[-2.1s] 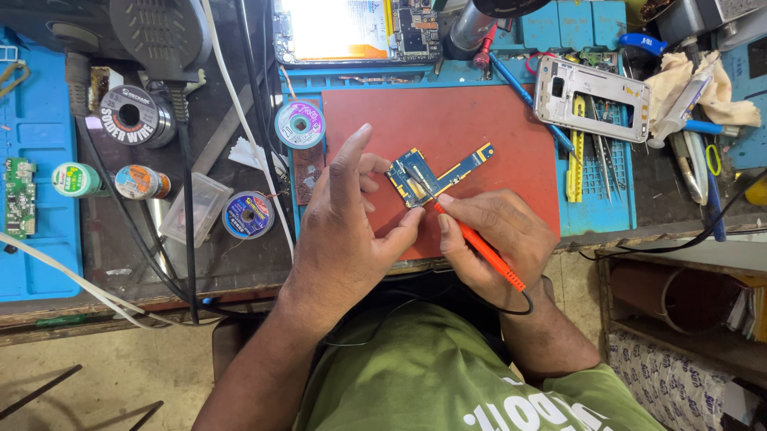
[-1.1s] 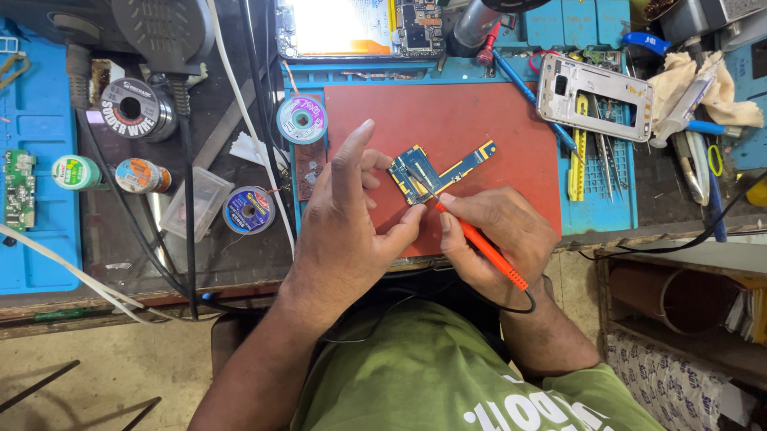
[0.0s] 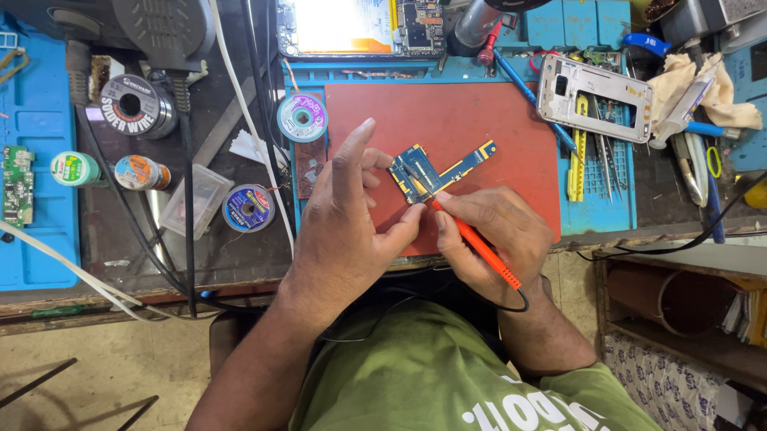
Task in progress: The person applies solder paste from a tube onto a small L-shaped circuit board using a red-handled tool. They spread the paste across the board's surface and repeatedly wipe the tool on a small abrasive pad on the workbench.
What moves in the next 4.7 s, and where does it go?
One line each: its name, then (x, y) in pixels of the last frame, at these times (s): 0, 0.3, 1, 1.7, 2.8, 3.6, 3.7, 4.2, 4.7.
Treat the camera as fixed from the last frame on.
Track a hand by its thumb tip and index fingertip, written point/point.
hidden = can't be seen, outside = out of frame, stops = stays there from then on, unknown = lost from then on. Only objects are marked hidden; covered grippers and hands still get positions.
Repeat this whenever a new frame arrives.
red-handled soldering iron: (466, 232) (462, 229) (461, 225) (461, 226) (469, 233) (493, 239) (503, 237) (420, 263) (361, 264)
left hand: (419, 213)/(370, 121) (417, 214)/(368, 123) (419, 213)/(369, 120) (420, 213)/(371, 122) (419, 211)/(371, 119) (423, 211)/(374, 123) (422, 218)/(379, 140) (324, 275)/(304, 268) (309, 265)/(286, 244)
right hand: (441, 214)/(444, 194) (437, 214)/(441, 192) (435, 208)/(439, 188) (437, 211)/(441, 188) (446, 216)/(451, 197) (470, 218)/(473, 202) (481, 216)/(482, 200) (401, 253)/(402, 233) (342, 253)/(334, 236)

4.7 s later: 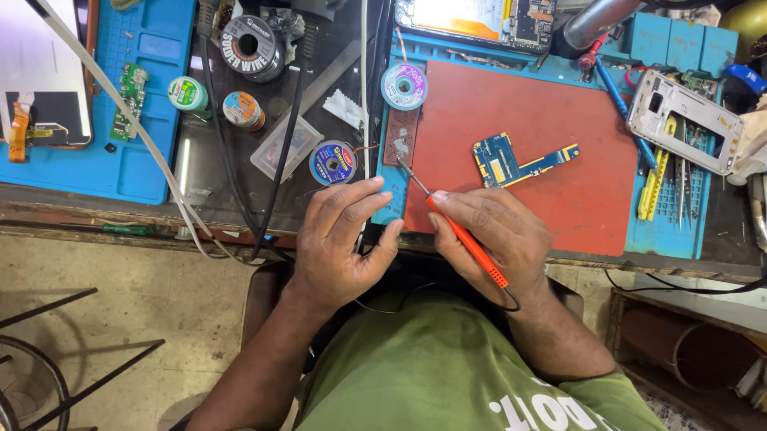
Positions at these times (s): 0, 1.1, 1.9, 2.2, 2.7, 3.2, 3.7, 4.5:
red-handled soldering iron: (457, 227) (452, 225) (454, 221) (451, 222) (458, 224) (472, 228) (596, 232) (573, 224)
left hand: (395, 223)/(386, 196) (392, 220)/(383, 196) (393, 222)/(384, 195) (393, 222)/(384, 196) (394, 224)/(386, 198) (391, 225)/(384, 202) (476, 223)/(463, 164) (509, 207)/(500, 128)
right hand: (435, 216)/(439, 196) (435, 213)/(439, 193) (433, 212)/(438, 189) (432, 212)/(437, 190) (438, 212)/(444, 191) (454, 214)/(462, 195) (570, 217)/(583, 195) (547, 204)/(557, 182)

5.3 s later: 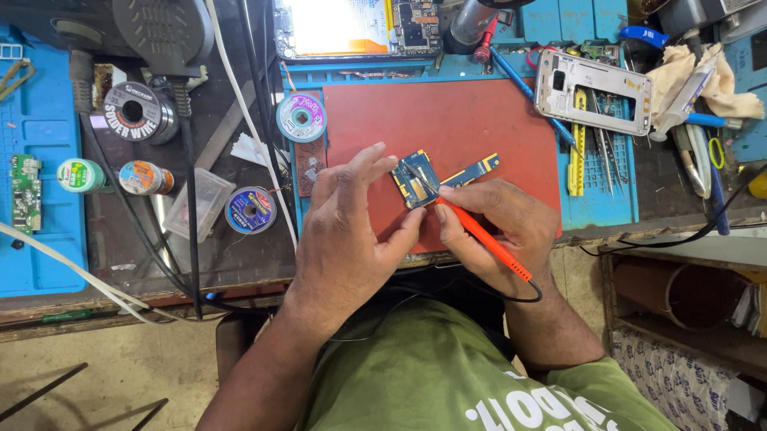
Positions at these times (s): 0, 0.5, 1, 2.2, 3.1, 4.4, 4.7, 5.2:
L-shaped blue circuit board: (424, 181) (424, 181) (423, 179) (424, 179) (423, 177) (431, 205) stops
red-handled soldering iron: (472, 225) (471, 224) (469, 222) (471, 224) (472, 227) (525, 225) (517, 232) (517, 231)
left hand: (416, 216)/(378, 144) (418, 217)/(380, 144) (416, 215)/(377, 144) (416, 214)/(376, 143) (414, 212)/(372, 140) (412, 224)/(416, 134) stops
right hand: (439, 211)/(446, 188) (437, 208)/(445, 184) (437, 207)/(444, 183) (440, 208)/(446, 185) (443, 212)/(450, 193) (496, 213)/(498, 196) (487, 218)/(492, 202) (484, 219)/(490, 201)

